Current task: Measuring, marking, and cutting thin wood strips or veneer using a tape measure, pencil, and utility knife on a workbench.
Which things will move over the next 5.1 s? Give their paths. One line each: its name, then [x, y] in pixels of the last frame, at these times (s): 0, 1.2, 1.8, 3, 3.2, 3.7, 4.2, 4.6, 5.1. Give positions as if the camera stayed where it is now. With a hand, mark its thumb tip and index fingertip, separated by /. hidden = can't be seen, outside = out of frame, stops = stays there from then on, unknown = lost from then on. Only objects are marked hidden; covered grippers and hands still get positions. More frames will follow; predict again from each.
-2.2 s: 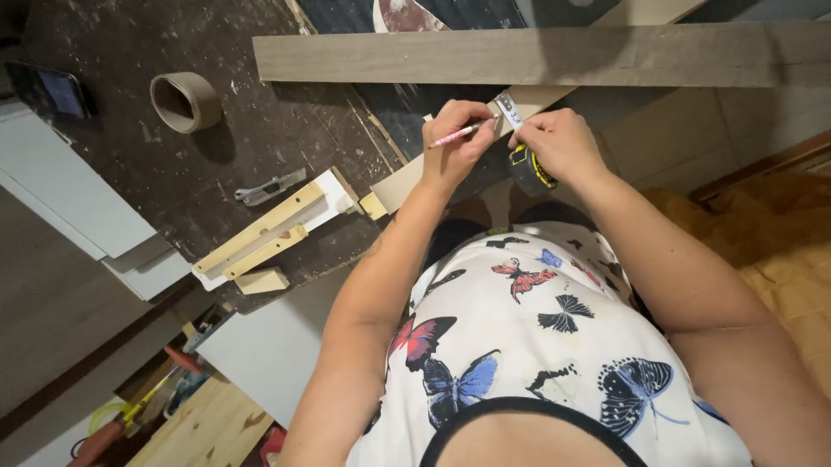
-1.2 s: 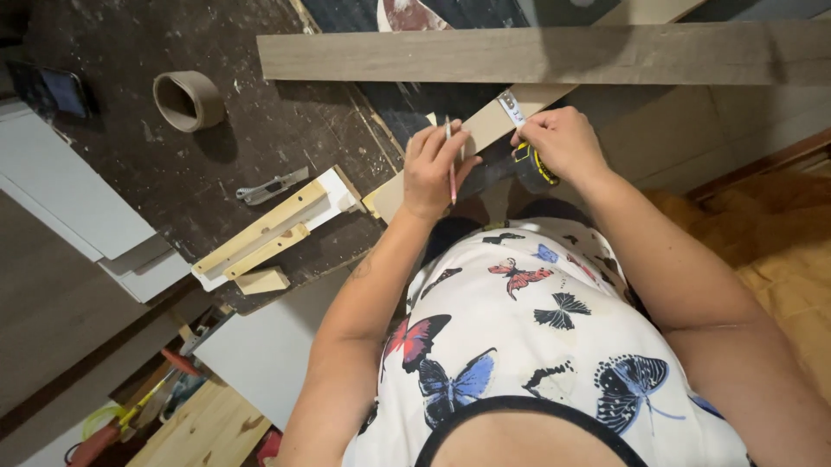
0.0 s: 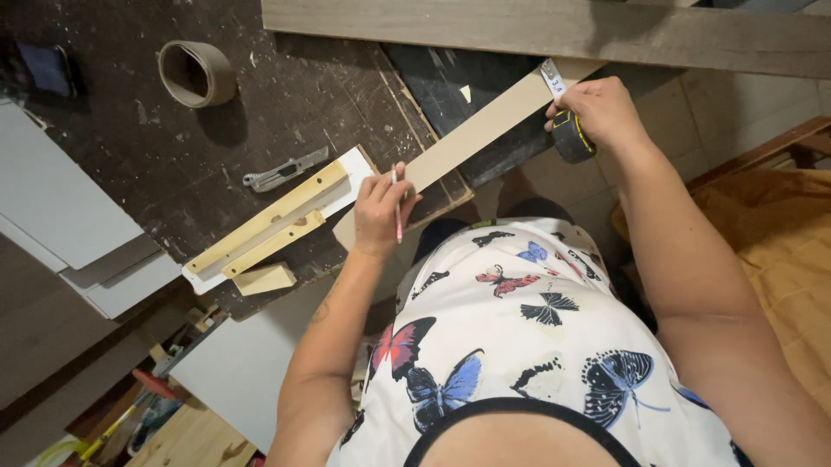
pink and white pencil: [396, 204] [510, 107] [512, 104] [479, 143] [481, 143] [476, 147] [481, 142] [481, 142] [507, 124]
black and yellow tape measure: [571, 137] [564, 141] [565, 140] [572, 141] [580, 139] [510, 9] outside outside outside
long grey-brown board: [558, 26] [558, 26] [558, 26] [558, 26] [558, 26] [558, 26] [558, 26] [565, 24] [601, 31]
thin beige veneer strip: [487, 125] [530, 91] [529, 90] [521, 101] [514, 106] [508, 110] [512, 107] [521, 101] [545, 85]
left hand: [422, 192]/[410, 187] [531, 99]/[529, 93] [528, 95]/[528, 90] [498, 135]/[499, 128] [502, 137]/[497, 136] [487, 137]/[487, 132] [486, 135]/[490, 131] [493, 137]/[489, 135] [517, 115]/[517, 113]
right hand: [564, 105]/[549, 117] [551, 106]/[547, 111] [551, 105]/[548, 112] [551, 103]/[550, 113] [549, 105]/[544, 122] outside outside [549, 61]/outside [601, 65]/[629, 4]

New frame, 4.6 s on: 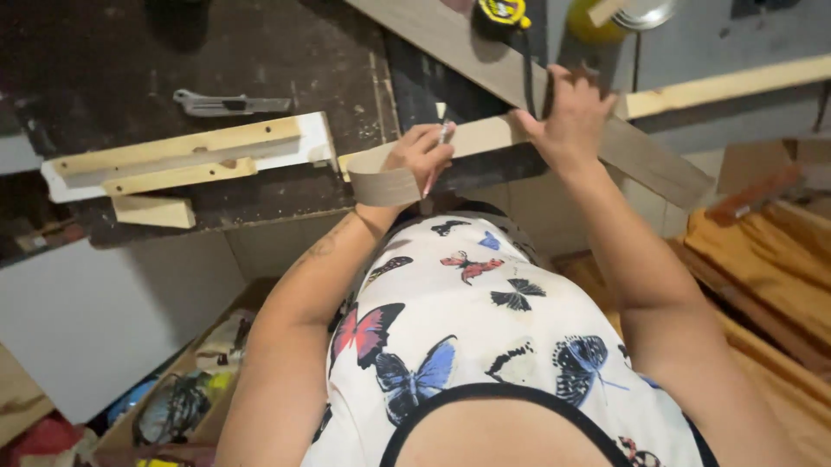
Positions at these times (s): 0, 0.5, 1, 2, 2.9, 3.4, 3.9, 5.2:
pink and white pencil: [438, 156] [465, 149] [484, 152] [496, 128] [481, 160] [473, 177] [454, 186] [337, 188]
long grey-brown board: [532, 88] [557, 107] [579, 108] [286, 262] [361, 158] [469, 141] [499, 127] [587, 118]
thin beige veneer strip: [483, 135] [506, 130] [532, 124] [525, 125] [633, 97] [653, 87] [417, 180] [340, 171]
left hand: [450, 156]/[447, 152] [476, 145]/[477, 143] [509, 153]/[496, 150] [495, 154]/[511, 137] [499, 150]/[503, 119] [484, 138]/[484, 112] [444, 141]/[458, 120] [368, 176]/[326, 165]
right hand: [514, 112]/[551, 70] [552, 133]/[587, 96] [585, 152]/[612, 91] [401, 290]/[350, 205] [482, 179]/[456, 123] [533, 165]/[515, 117] [553, 157]/[528, 106] [615, 139]/[601, 101]

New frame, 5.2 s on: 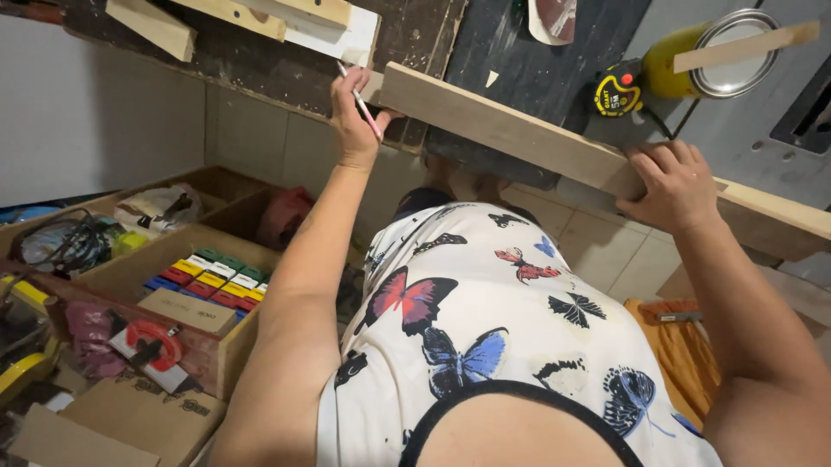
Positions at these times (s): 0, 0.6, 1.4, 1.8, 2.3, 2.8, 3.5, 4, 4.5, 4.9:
pink and white pencil: [361, 104] [383, 105] [379, 107] [392, 107] [384, 111] [379, 114] [370, 112] stops
long grey-brown board: [604, 169] [597, 167] [594, 162] [607, 169] [606, 170] [589, 162] [574, 160] [580, 161] stops
thin beige veneer strip: [373, 88] [580, 138] [563, 128] [574, 133] [570, 130] [562, 129] [547, 127] [549, 130] [553, 128] [554, 126]
left hand: [394, 109]/[364, 73] [377, 116]/[395, 74] [384, 131]/[394, 82] [391, 131]/[406, 87] [382, 132]/[398, 88] [376, 132]/[393, 90] [385, 140]/[386, 90] [381, 139]/[386, 89] [378, 136]/[382, 86] [375, 135]/[383, 81]
right hand: [623, 195]/[632, 154] [612, 200]/[615, 141] [621, 186]/[635, 155] [639, 190]/[650, 159] [630, 191]/[639, 160] [635, 178]/[632, 154] [631, 195]/[628, 168] [629, 185]/[625, 163] [624, 187]/[623, 153] [622, 185]/[624, 153]

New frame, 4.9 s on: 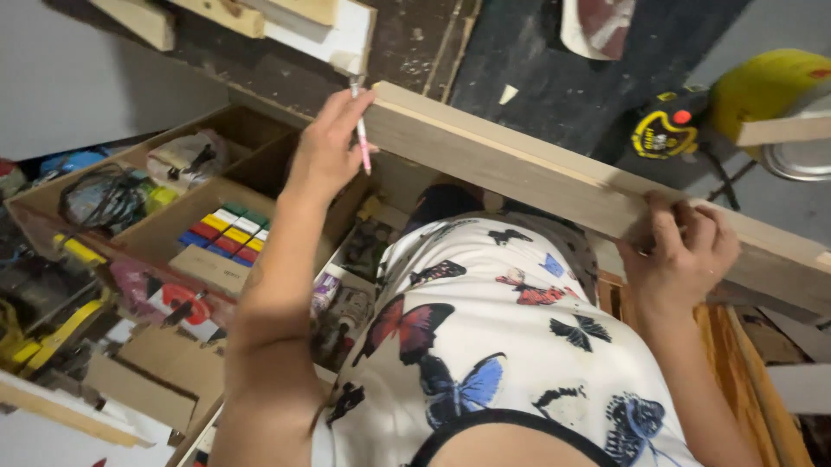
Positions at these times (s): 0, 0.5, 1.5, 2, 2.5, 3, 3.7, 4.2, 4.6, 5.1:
pink and white pencil: [361, 127] [379, 131] [372, 128] [370, 129] [371, 129] [369, 127] [360, 130] [367, 130] [366, 129] [361, 129]
long grey-brown board: [597, 205] [616, 209] stops
left hand: [369, 148]/[374, 94] [373, 146]/[395, 105] [378, 139]/[385, 106] [380, 139]/[385, 106] [375, 144]/[388, 105] [373, 141]/[384, 105] [370, 150]/[373, 106] [375, 150]/[381, 107] [378, 151]/[379, 105] [379, 149]/[373, 102]
right hand: [644, 230]/[651, 200] [712, 253]/[736, 227] [668, 257]/[705, 221] [648, 236]/[673, 207] [625, 244]/[705, 216] [630, 236]/[692, 212] [640, 249]/[682, 216] [643, 254]/[691, 216] stops

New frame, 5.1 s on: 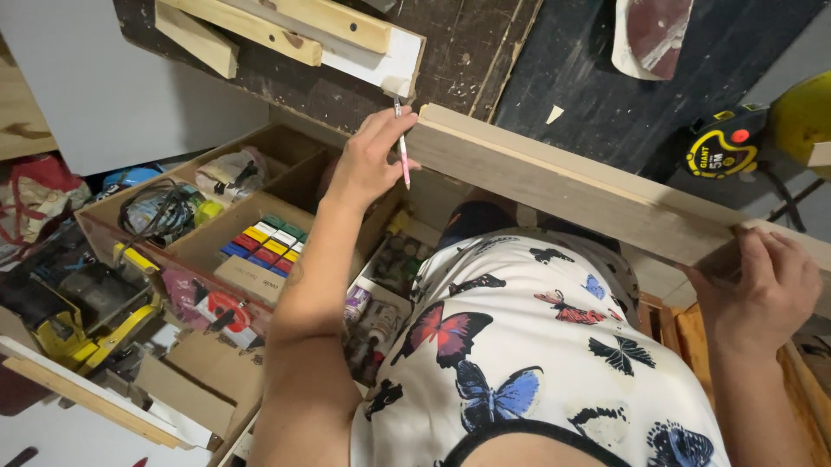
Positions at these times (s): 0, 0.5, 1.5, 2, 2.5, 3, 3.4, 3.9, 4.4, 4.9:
thin beige veneer strip: [619, 179] [640, 182] [642, 184] [638, 185] [613, 180] [619, 179] [621, 180] [624, 180] [645, 182] [665, 190]
left hand: [419, 165]/[416, 120] [417, 162]/[414, 117] [412, 159]/[412, 119] [420, 162]/[413, 120] [414, 164]/[413, 120] [415, 162]/[420, 113] [414, 164]/[422, 115] [417, 165]/[428, 118] stops
right hand: [690, 272]/[742, 234] [691, 270]/[737, 230] [675, 247]/[701, 230] [616, 239]/[638, 212] [631, 232]/[643, 209] [634, 235]/[652, 201] [637, 235]/[653, 200] [627, 249]/[651, 200] outside outside

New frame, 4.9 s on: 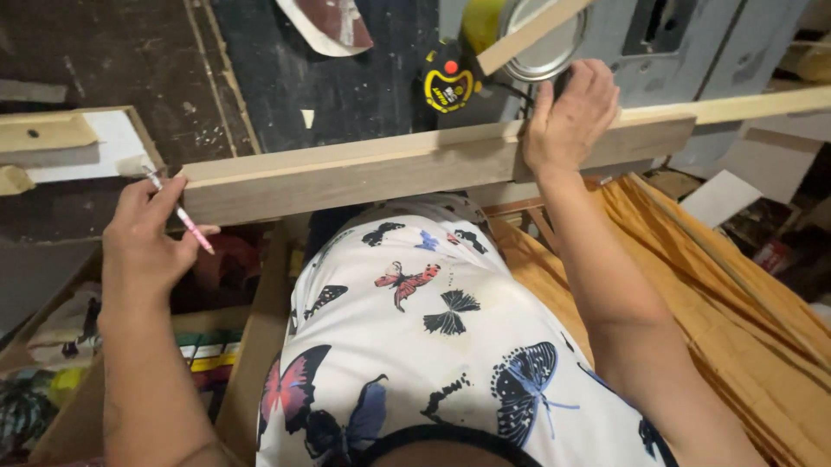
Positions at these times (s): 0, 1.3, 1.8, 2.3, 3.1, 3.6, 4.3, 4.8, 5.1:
pink and white pencil: [180, 213] [225, 176] hidden hidden hidden [450, 173] hidden hidden hidden
long grey-brown board: [441, 169] hidden [464, 164] [469, 162] [481, 157] [485, 156] [487, 152] [508, 150] [563, 154]
thin beige veneer strip: [403, 145] [373, 153] stops
left hand: [209, 225]/[183, 179] [195, 177]/[207, 182] [164, 187]/[169, 192] [229, 180]/[217, 176] [456, 134]/[451, 143] [425, 173]/[447, 159] [426, 134]/[433, 137] [505, 130]/[501, 135] [564, 119]/[565, 125]

